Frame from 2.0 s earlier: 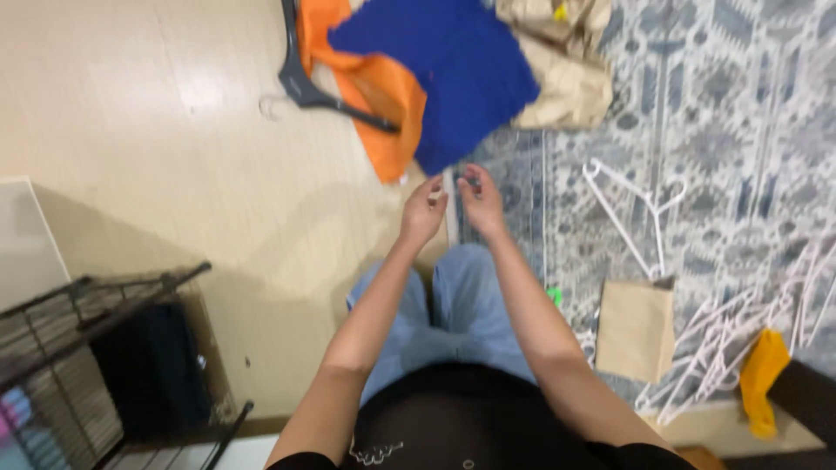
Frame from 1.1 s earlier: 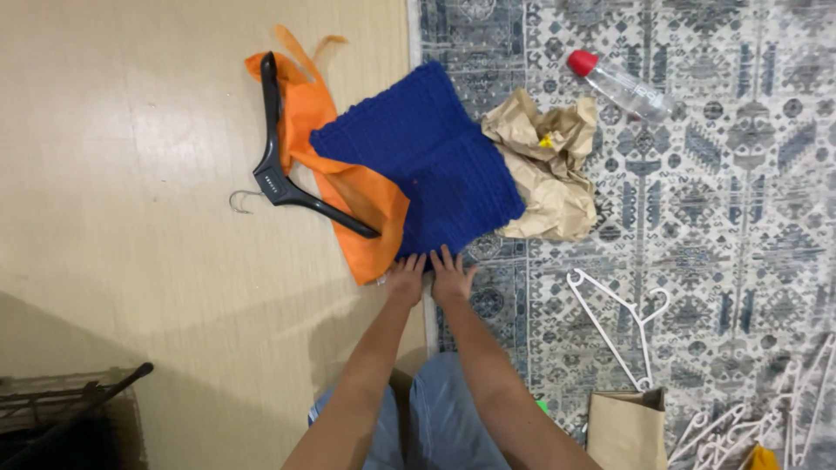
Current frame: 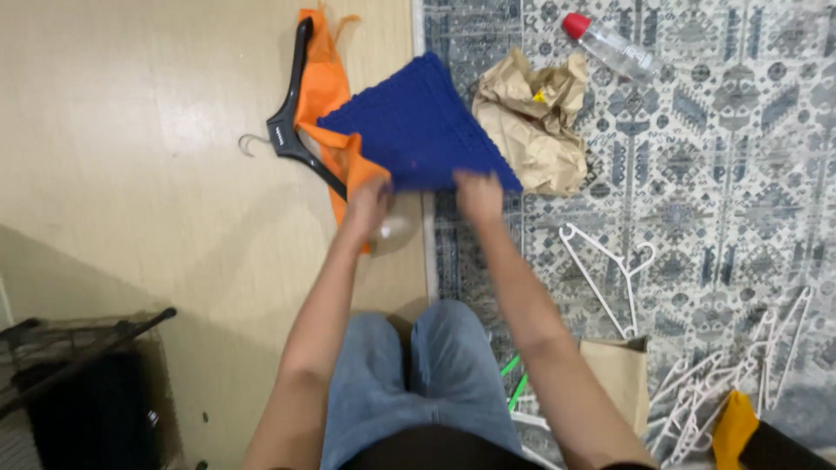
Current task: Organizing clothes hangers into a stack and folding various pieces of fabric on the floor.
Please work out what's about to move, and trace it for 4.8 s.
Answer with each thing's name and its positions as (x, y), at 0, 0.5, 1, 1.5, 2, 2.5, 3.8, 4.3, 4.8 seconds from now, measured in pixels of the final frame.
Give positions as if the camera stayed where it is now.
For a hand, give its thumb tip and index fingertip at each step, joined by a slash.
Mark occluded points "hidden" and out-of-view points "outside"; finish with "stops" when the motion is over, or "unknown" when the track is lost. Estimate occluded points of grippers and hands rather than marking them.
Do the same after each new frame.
blue knitted mat: (415, 134) (449, 125) (436, 192) (427, 162) (393, 153) (446, 199) (391, 199) (351, 200) (400, 248)
orange fabric bag: (333, 131) (347, 143) stops
left hand: (384, 191)/(389, 183) (383, 179)/(383, 171) (424, 177)/(428, 148) (414, 164)/(419, 136) (405, 206)/(427, 188) (439, 194)/(431, 154) (334, 214)/(336, 210) (376, 221)/(369, 209) (391, 265)/(384, 254)
right hand: (462, 184)/(455, 171) (481, 152)/(470, 139) (429, 155)/(436, 153) (492, 137)/(489, 98) (481, 175)/(464, 176) (452, 192)/(448, 176) (432, 201)/(421, 194) (376, 209)/(372, 189) (400, 245)/(378, 244)

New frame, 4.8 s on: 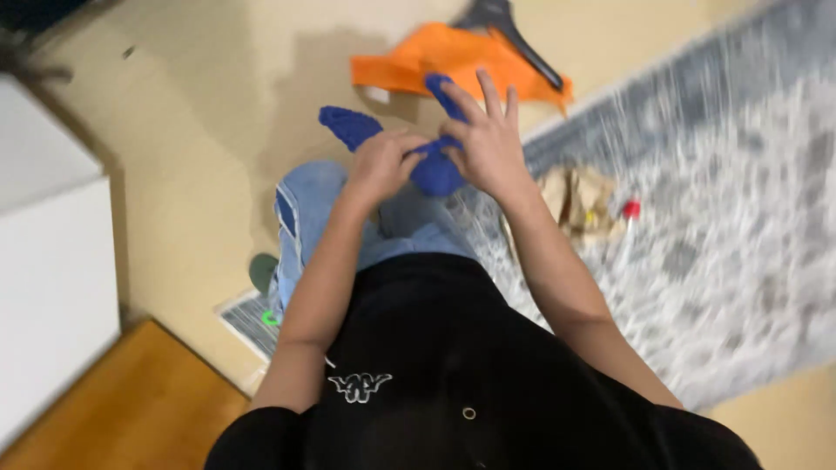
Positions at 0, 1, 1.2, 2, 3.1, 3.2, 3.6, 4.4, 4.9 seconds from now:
blue knitted mat: (425, 150) (324, 225) (262, 269) (198, 347) (230, 287) stops
left hand: (422, 154)/(426, 141) (306, 249)/(296, 242) (267, 301)/(254, 291) (231, 334)/(207, 336) (297, 257)/(282, 260) (312, 254)/(299, 257) (322, 276)/(312, 283) (362, 316)/(357, 319) (349, 344)/(347, 348)
right hand: (450, 154)/(444, 133) (322, 223)/(313, 222) (271, 272)/(255, 274) (166, 298)/(164, 293) (289, 235)/(265, 232) (291, 225)/(268, 223) (306, 259)/(287, 263) (336, 345)/(325, 343) (328, 359)/(319, 359)

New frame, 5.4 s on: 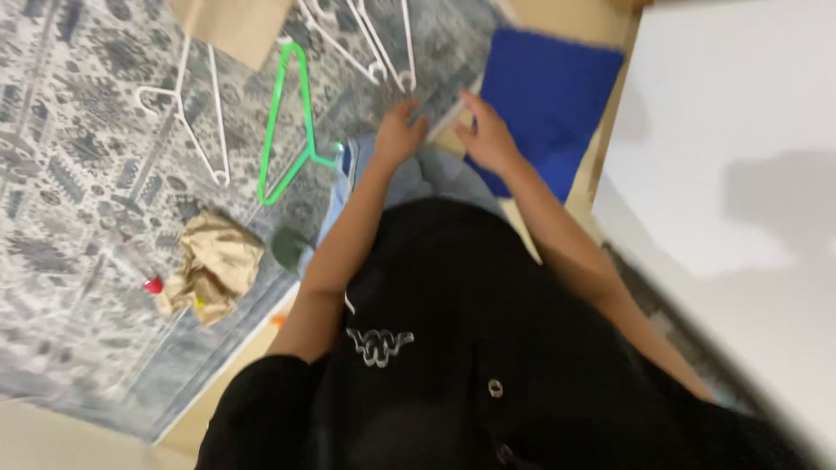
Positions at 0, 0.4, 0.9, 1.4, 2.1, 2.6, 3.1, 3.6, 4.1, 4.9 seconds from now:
green plastic hanger: (293, 128) (293, 128) (293, 128) (299, 131) (292, 40) (284, 30) (302, 10) (295, 27) outside (310, 44)
white plastic hanger: (392, 39) (392, 39) (392, 39) (392, 39) (392, 39) outside (391, 5) outside (416, 8) (410, 58)
left hand: (422, 124)/(413, 106) (397, 114)/(387, 96) (355, 144)/(337, 132) (360, 149)/(342, 139) (348, 86)/(329, 70) (342, 102)/(342, 82) (345, 80)/(343, 48) (343, 75)/(315, 41) (291, 41)/(280, 16) (347, 87)/(342, 67)
right hand: (454, 130)/(461, 98) (413, 117)/(417, 79) (365, 130)/(363, 102) (358, 123)/(336, 110) (398, 61)/(394, 32) (402, 89)/(407, 63) (435, 68)/(436, 57) (459, 61)/(457, 60) (457, 56)/(448, 55) (472, 34)/(468, 34)

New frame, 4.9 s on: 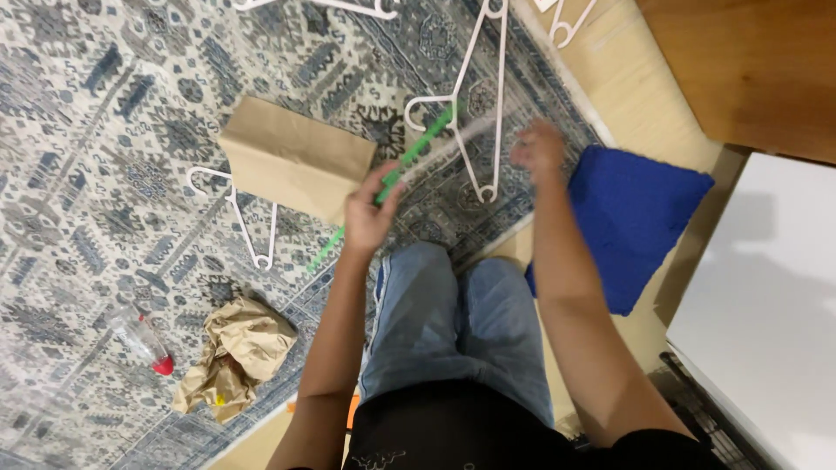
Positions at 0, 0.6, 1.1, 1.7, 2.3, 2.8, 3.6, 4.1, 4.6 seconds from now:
green plastic hanger: (396, 176) (382, 119) (401, 64) (406, 142) (384, 125) outside outside outside outside
white plastic hanger: (457, 141) (392, 104) (416, 60) hidden hidden outside outside outside outside
white plastic hanger: (479, 102) (474, 102) (530, 123) (458, 170) (480, 188) outside outside outside outside
white plastic hanger: (572, 21) (572, 21) (572, 21) (572, 21) (572, 21) (572, 21) (572, 21) outside outside
left hand: (407, 191)/(403, 170) (374, 154)/(378, 137) (394, 139)/(403, 119) (394, 179)/(403, 168) (444, 159)/(435, 122) (463, 96)/(461, 62) (457, 60)/(451, 36) (443, 70)/(438, 38) (440, 77)/(437, 47)
right hand: (528, 126)/(522, 124) (470, 179)/(474, 171) (567, 153)/(562, 141) (522, 116)/(525, 120) (539, 120)/(542, 121) (539, 34)/(526, 11) (542, 56)/(565, 18) (539, 58)/(557, 47) (553, 63)/(569, 57)

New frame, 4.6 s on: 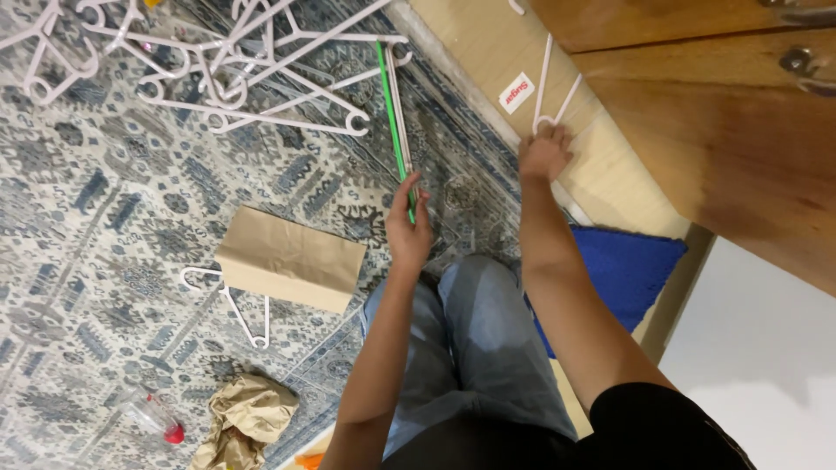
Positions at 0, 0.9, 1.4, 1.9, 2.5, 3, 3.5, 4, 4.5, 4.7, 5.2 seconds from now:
green plastic hanger: (395, 124) (389, 123) (370, 151) (316, 124) (402, 178) (393, 159) (389, 139) (335, 127) (366, 137) (379, 141) (394, 147)
white plastic hanger: (400, 117) (394, 119) (381, 151) (327, 99) (418, 175) (409, 141) (398, 133) (348, 117) (371, 124) (385, 129) (403, 133)
white plastic hanger: (404, 117) (398, 119) (388, 151) (331, 98) (424, 175) (414, 142) (401, 133) (351, 117) (374, 124) (389, 128) (406, 133)
white plastic hanger: (555, 81) (540, 94) (463, 183) (450, 217) (435, 171) (418, 142) (406, 134) (359, 116) (383, 121) (396, 126) (409, 132)
clear plastic hanger: (584, 128) (584, 128) (584, 128) (584, 128) (584, 128) (574, 134) (557, 162) (445, 166) (418, 183) (417, 198) (414, 181)
left hand: (419, 199)/(414, 174) (413, 196)/(405, 174) (376, 195)/(369, 175) (332, 190)/(329, 166) (428, 222)/(427, 199) (411, 210)/(410, 188) (384, 208)/(381, 187) (343, 193)/(340, 170) (392, 189)/(368, 148) (404, 194)/(384, 158) (415, 217)/(401, 191)
right hand: (530, 137)/(545, 130) (513, 165)/(529, 166) (461, 276)/(469, 278) (540, 224)/(528, 215) (505, 140)/(508, 125) (541, 158)/(565, 153) (523, 199)/(531, 204) (538, 138)/(535, 144) (434, 80)/(434, 93) (448, 85)/(446, 87) (510, 106)/(499, 84)

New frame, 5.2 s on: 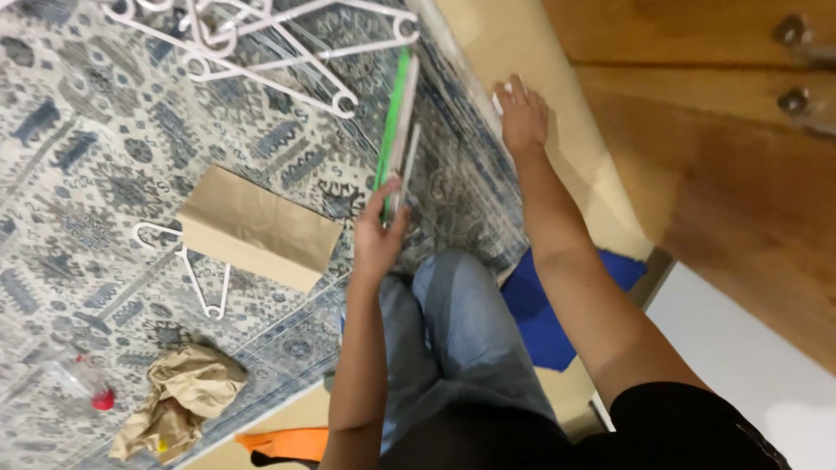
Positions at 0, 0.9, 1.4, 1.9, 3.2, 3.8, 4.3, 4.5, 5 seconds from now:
green plastic hanger: (392, 131) (349, 192) (428, 280) (591, 451) outside outside outside outside outside
white plastic hanger: (404, 117) (360, 186) (446, 281) (595, 459) outside outside outside outside outside
white plastic hanger: (406, 117) (363, 186) (450, 284) (594, 461) outside outside outside outside outside
white plastic hanger: (409, 117) (367, 186) (454, 287) (594, 463) outside outside outside outside outside
clear plastic hanger: (409, 170) (329, 263) outside outside outside outside outside outside outside
white Sugar label: (502, 98) (472, 177) (450, 346) outside outside outside hidden hidden hidden
left hand: (402, 208)/(392, 179) (366, 272)/(364, 250) (427, 375)/(439, 352) outside/(543, 460) outside outside outside outside outside
right hand: (509, 109)/(503, 85) (473, 174)/(482, 173) (439, 325)/(443, 326) outside/(524, 464) outside outside outside outside outside

